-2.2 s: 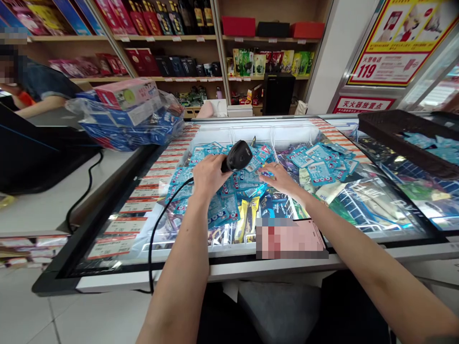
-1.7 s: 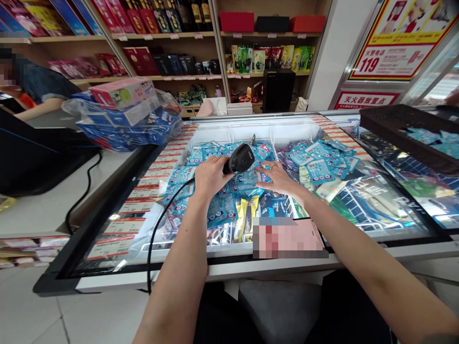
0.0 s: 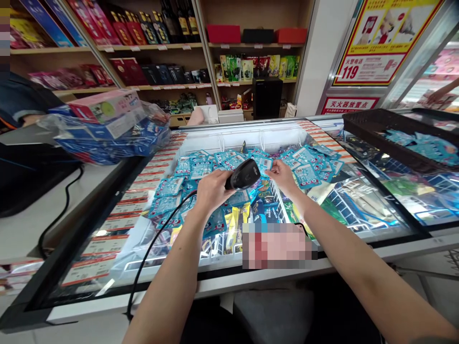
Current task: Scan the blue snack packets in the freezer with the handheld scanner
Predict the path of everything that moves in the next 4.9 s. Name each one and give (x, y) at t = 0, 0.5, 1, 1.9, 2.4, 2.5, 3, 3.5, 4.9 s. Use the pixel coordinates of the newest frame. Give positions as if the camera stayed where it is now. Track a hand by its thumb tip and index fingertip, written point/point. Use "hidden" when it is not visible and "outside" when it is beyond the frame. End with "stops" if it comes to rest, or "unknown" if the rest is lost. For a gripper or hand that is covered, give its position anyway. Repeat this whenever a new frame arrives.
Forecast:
black handheld barcode scanner: (243, 176) (236, 172) (228, 169) (228, 171) (229, 171) (229, 171) (235, 172) (241, 175) (230, 169)
blue snack packet: (264, 166) (268, 160) (299, 158) hidden hidden hidden hidden hidden hidden
blue snack packet: hidden hidden hidden (256, 171) (258, 174) (259, 173) (268, 161) (273, 160) (290, 163)
left hand: (235, 186)/(234, 176) (229, 183)/(228, 173) (222, 182)/(219, 172) (224, 182)/(219, 173) (224, 183)/(221, 174) (224, 183)/(221, 173) (228, 183)/(225, 174) (233, 186)/(232, 177) (224, 182)/(220, 172)
right hand: (265, 170)/(269, 168) (272, 165)/(278, 156) (300, 160)/(304, 153) (262, 177)/(256, 175) (262, 175)/(268, 171) (262, 176)/(269, 167) (274, 165)/(276, 160) (277, 165)/(280, 159) (288, 164)/(290, 158)

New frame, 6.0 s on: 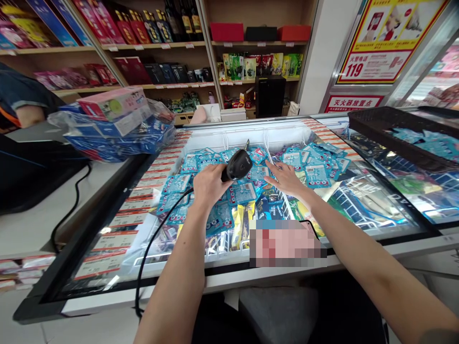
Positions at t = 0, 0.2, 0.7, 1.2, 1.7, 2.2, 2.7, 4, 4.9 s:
black handheld barcode scanner: (237, 166) (238, 168) (239, 167) (246, 169) (252, 173) (252, 174) (252, 173) (232, 164) (240, 165)
blue snack packet: (259, 173) (259, 173) (264, 172) (271, 162) (272, 162) (272, 163) (272, 162) (287, 162) hidden
blue snack packet: hidden hidden hidden hidden hidden hidden hidden (250, 178) (267, 166)
left hand: (231, 179)/(227, 169) (233, 179)/(229, 170) (235, 179)/(231, 170) (238, 181)/(236, 172) (243, 183)/(242, 173) (245, 184)/(242, 174) (243, 184)/(242, 174) (227, 177)/(222, 169) (234, 178)/(230, 168)
right hand: (267, 179)/(266, 161) (266, 180)/(265, 162) (266, 181)/(268, 156) (272, 171)/(277, 156) (274, 170)/(277, 159) (274, 170)/(278, 159) (274, 170)/(278, 157) (261, 185)/(259, 177) (275, 172)/(280, 163)

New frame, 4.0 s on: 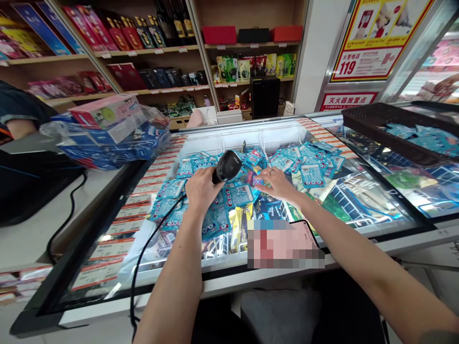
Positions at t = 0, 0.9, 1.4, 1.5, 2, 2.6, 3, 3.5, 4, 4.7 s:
black handheld barcode scanner: (227, 167) (234, 168) (244, 173) (245, 173) (246, 175) (235, 170) (217, 169) (212, 171) (214, 171) (221, 175)
blue snack packet: (245, 180) (262, 168) (266, 166) (266, 166) (267, 166) (271, 161) (277, 164) hidden hidden hidden
blue snack packet: hidden hidden hidden hidden hidden hidden hidden hidden (239, 180) (256, 167)
left hand: (223, 180)/(217, 172) (229, 181)/(225, 172) (238, 184)/(235, 176) (238, 185)/(235, 176) (239, 186)/(236, 177) (230, 183)/(226, 173) (214, 182)/(209, 174) (209, 185)/(202, 177) (210, 185)/(204, 175) (216, 188)/(211, 179)
right hand: (257, 187)/(255, 178) (270, 173)/(275, 164) (271, 171)/(277, 165) (271, 172)/(277, 165) (271, 171)/(277, 166) (275, 169)/(279, 154) (276, 170)/(275, 162) (258, 177)/(255, 171) (252, 186)/(247, 179) (259, 175)/(261, 161)

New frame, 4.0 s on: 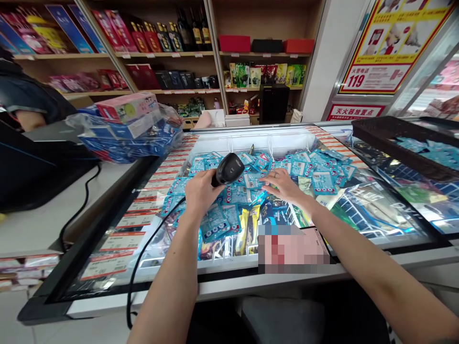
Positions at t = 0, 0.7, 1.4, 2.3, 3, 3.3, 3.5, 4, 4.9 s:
black handheld barcode scanner: (228, 170) (235, 175) (246, 179) (238, 177) (237, 176) (237, 176) (237, 175) (239, 177) (252, 182)
blue snack packet: (253, 181) (270, 170) (278, 164) (290, 161) (297, 163) (301, 165) hidden hidden hidden
blue snack packet: hidden hidden hidden hidden (258, 180) (258, 180) (259, 179) (270, 176) (275, 170)
left hand: (224, 183)/(218, 174) (229, 187)/(225, 178) (238, 190)/(236, 181) (232, 188)/(228, 179) (230, 188)/(227, 178) (230, 187)/(227, 178) (230, 187)/(227, 178) (233, 189)/(229, 180) (244, 193)/(243, 182)
right hand: (265, 188)/(259, 181) (272, 178)/(274, 164) (279, 171)/(286, 161) (291, 167)/(296, 155) (290, 168)/(290, 164) (271, 184)/(264, 175) (269, 186)/(267, 184) (268, 187)/(276, 169) (275, 176)/(279, 162)

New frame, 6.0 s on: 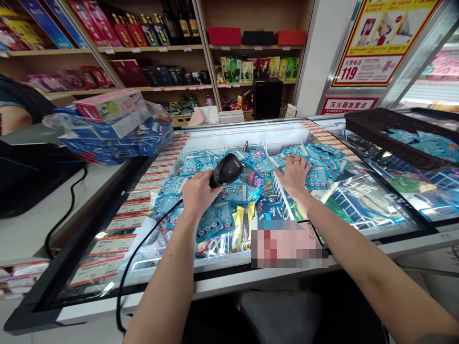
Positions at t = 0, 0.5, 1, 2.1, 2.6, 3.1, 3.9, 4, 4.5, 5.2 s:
black handheld barcode scanner: (226, 171) (224, 172) (225, 172) (231, 173) (242, 176) (246, 178) (247, 181) (246, 181) (242, 185) (214, 180)
blue snack packet: (236, 193) (236, 193) (236, 193) (263, 164) (265, 164) (265, 164) (274, 167) (274, 167) (277, 165) hidden
left hand: (222, 184)/(216, 175) (220, 185)/(214, 175) (220, 185)/(214, 176) (225, 186)/(220, 176) (236, 189)/(231, 180) (239, 190)/(235, 180) (240, 193)/(239, 183) (239, 193)/(238, 184) (233, 198)/(233, 187) (208, 193)/(206, 183)
right hand: (277, 166)/(285, 157) (270, 169)/(271, 168) (258, 198)/(250, 194) (274, 167)/(276, 165) (275, 166)/(277, 165) (274, 167)/(276, 166) (277, 168)/(273, 165) (278, 168)/(275, 166) (279, 172)/(276, 167) (250, 169)/(248, 155)

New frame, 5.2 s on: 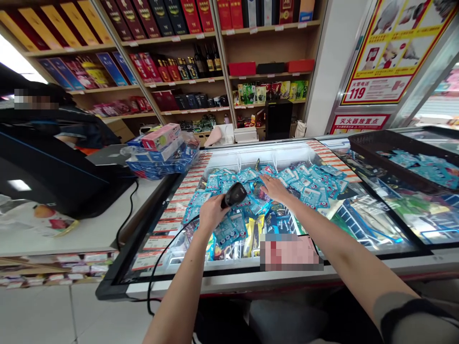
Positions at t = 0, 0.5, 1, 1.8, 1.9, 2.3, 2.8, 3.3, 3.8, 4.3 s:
black handheld barcode scanner: (234, 196) (228, 194) (235, 195) (250, 196) (252, 196) (258, 197) (253, 196) (248, 196) stops
blue snack packet: hidden (246, 183) (259, 191) (266, 187) (267, 187) (269, 187) (272, 183) (287, 185) hidden hidden
left hand: (229, 207)/(228, 198) (224, 205)/(221, 197) (230, 206)/(228, 199) (245, 207)/(241, 201) (249, 206)/(244, 200) (255, 208)/(249, 202) (252, 208)/(246, 202) (246, 207)/(240, 201) stops
right hand: (261, 187)/(260, 175) (255, 188)/(251, 179) (264, 194)/(264, 181) (270, 192)/(273, 189) (270, 193)/(274, 190) (272, 193)/(274, 191) (278, 189)/(280, 186) (276, 198)/(278, 192) (268, 196)/(270, 191) (267, 201)/(268, 185)

